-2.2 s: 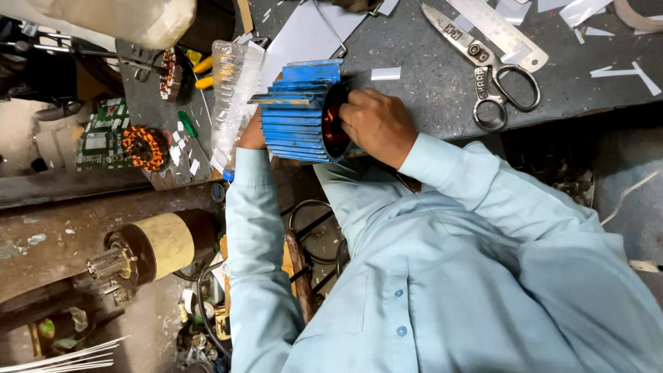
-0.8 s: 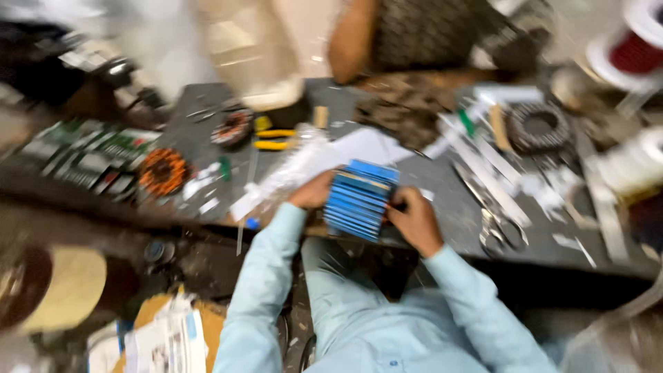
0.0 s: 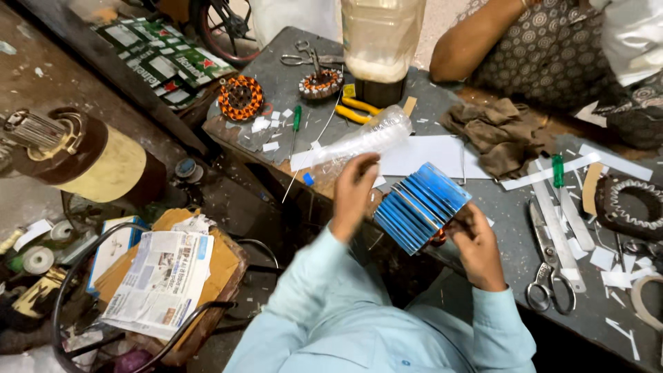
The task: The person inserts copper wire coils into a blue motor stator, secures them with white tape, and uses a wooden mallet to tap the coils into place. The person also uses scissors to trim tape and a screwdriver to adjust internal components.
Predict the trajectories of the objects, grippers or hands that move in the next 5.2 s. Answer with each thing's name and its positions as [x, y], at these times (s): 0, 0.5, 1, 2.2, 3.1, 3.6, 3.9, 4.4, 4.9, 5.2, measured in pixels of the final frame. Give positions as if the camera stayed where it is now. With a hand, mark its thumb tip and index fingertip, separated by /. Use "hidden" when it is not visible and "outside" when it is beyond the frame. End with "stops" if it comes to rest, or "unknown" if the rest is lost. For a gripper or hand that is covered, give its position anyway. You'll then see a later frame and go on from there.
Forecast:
blue finned motor stator: [420, 208] [437, 187] [432, 199] [411, 173] [436, 200] [435, 208] [434, 203] [443, 204] [435, 199] [435, 199]
left hand: [379, 169]/[379, 152] [410, 176]/[414, 140] [421, 257]/[426, 240] [479, 234]/[477, 236] [541, 253]/[547, 247] [386, 141]/[387, 143] [279, 118]/[273, 117] [415, 244]/[418, 243] [398, 243]/[395, 237] [435, 254]/[420, 243]
right hand: [450, 227]/[454, 197] [450, 241]/[458, 214] [429, 255]/[444, 247] [447, 262]/[450, 255] [435, 251]/[444, 239] [430, 252]/[438, 240] [435, 248]/[441, 241] [439, 243]/[452, 243] [440, 257]/[453, 252] [438, 265]/[441, 262]

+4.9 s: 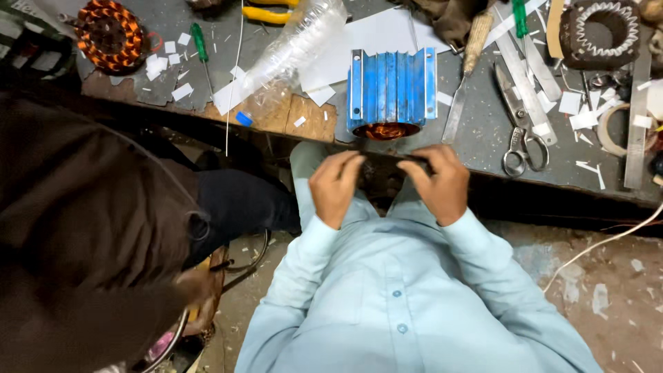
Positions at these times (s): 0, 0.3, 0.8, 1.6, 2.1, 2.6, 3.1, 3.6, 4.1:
large steel tailor scissors: [520, 124] [520, 124] [520, 124] [502, 124] [395, 233] [514, 131] [538, 150] stops
left hand: [358, 159]/[352, 153] [397, 161]/[379, 154] [392, 176]/[389, 172] [349, 245]/[350, 225] [344, 229]/[341, 232] outside [390, 185]/[389, 165] [375, 160]/[377, 157] [389, 169]/[389, 162]
right hand: [403, 162]/[416, 154] [402, 171]/[405, 167] [386, 216]/[388, 217] [500, 184]/[504, 168] [413, 263]/[415, 245] [510, 174]/[504, 165] [424, 196]/[395, 184] [397, 167]/[395, 160] [397, 168]/[392, 163]

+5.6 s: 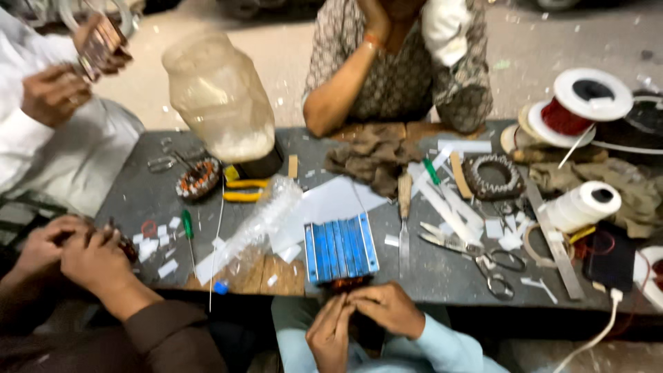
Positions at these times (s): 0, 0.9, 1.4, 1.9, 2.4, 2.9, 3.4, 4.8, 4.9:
blue finned motor stator: [340, 250] [340, 250] [329, 254] [336, 257] [330, 254] [334, 267] [341, 256] [339, 277] [340, 276]
left hand: [347, 304]/[340, 294] [340, 303]/[335, 291] [333, 304]/[340, 290] [339, 301]/[343, 290] [279, 300]/[266, 277] [336, 322]/[311, 298] [354, 309]/[347, 306] [345, 315]/[348, 307] [344, 310]/[345, 305]
right hand: [355, 302]/[351, 296] [356, 312]/[344, 294] [575, 318]/[498, 290] [497, 252]/[455, 239] [409, 307]/[408, 273] [340, 315]/[361, 266] [383, 251]/[391, 231] [357, 309]/[358, 290] [354, 303]/[357, 286]

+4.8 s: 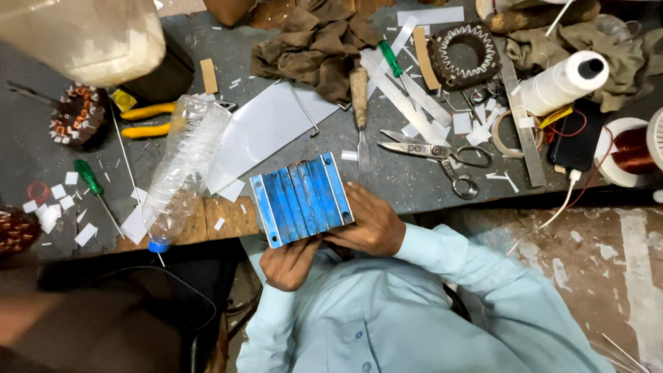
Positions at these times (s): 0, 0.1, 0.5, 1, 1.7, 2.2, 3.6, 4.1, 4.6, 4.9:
blue finned motor stator: [301, 200] [302, 198] [304, 177] [304, 171] [308, 174] [311, 155] [298, 171] [300, 172] [300, 180] [296, 174]
left hand: [313, 241]/[315, 233] [311, 235]/[311, 232] [303, 232]/[305, 226] [296, 233]/[299, 224] [297, 230]/[298, 225] [316, 218]/[315, 199] [257, 214]/[255, 200] [268, 207]/[263, 203] [264, 212]/[268, 203] [262, 205]/[264, 195]
right hand: [325, 236]/[324, 216] [321, 230]/[322, 212] [312, 225]/[308, 216] [310, 223]/[309, 212] [307, 221]/[301, 212] [337, 157]/[335, 120] [333, 206]/[324, 186] [331, 195]/[326, 193] [338, 196]/[335, 198] [333, 192]/[332, 194]

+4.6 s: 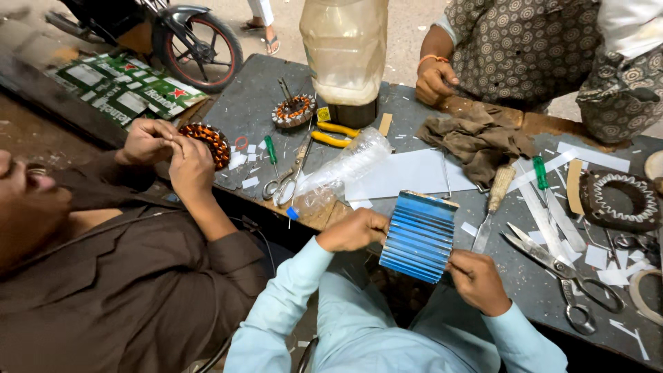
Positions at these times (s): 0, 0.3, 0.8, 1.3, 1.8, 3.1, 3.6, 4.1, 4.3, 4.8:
blue finned motor stator: [418, 237] [419, 231] [417, 235] [418, 252] [418, 240] [426, 222] [421, 236] [425, 244] [434, 237] [428, 233]
left hand: [384, 243]/[391, 238] [386, 237]/[391, 230] [376, 245]/[382, 241] [373, 253]/[377, 252] [374, 251]/[380, 239] [382, 231]/[391, 219] [385, 244]/[388, 242] [394, 250]/[401, 245] [395, 249]/[403, 242] [387, 248]/[396, 235]
right hand: [452, 266]/[449, 266] [449, 260]/[448, 261] [444, 264]/[442, 260] [452, 277]/[439, 273] [447, 275]/[444, 263] [450, 256]/[450, 249] [446, 267]/[437, 258] [451, 271]/[448, 265] [459, 270]/[460, 264] [457, 269]/[456, 258]

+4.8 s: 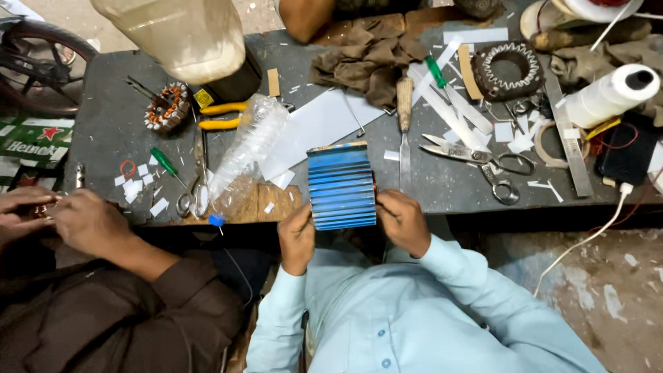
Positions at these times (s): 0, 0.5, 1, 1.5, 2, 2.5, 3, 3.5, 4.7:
blue finned motor stator: [341, 186] [352, 187] [340, 187] [312, 173] [330, 186] [323, 175] [317, 181] [315, 183] [311, 184]
wooden-handled chisel: [404, 133] [404, 133] [404, 133] [413, 130] [391, 188] [408, 204] [373, 208] [428, 210] [397, 225]
left hand: [312, 219]/[313, 203] [321, 227]/[304, 186] [343, 218]/[303, 178] [345, 207]/[338, 149] [275, 167]/[277, 145] [304, 179]/[299, 175] [292, 178]/[290, 172] [286, 191]/[286, 180] [283, 196]/[281, 182]
right hand: [378, 209]/[374, 199] [441, 184]/[433, 177] [408, 147]/[424, 121] [413, 142]/[416, 118] [388, 196]/[387, 172] [402, 213]/[410, 178] [388, 228]/[364, 202] [416, 216]/[422, 173] [388, 237]/[375, 205]

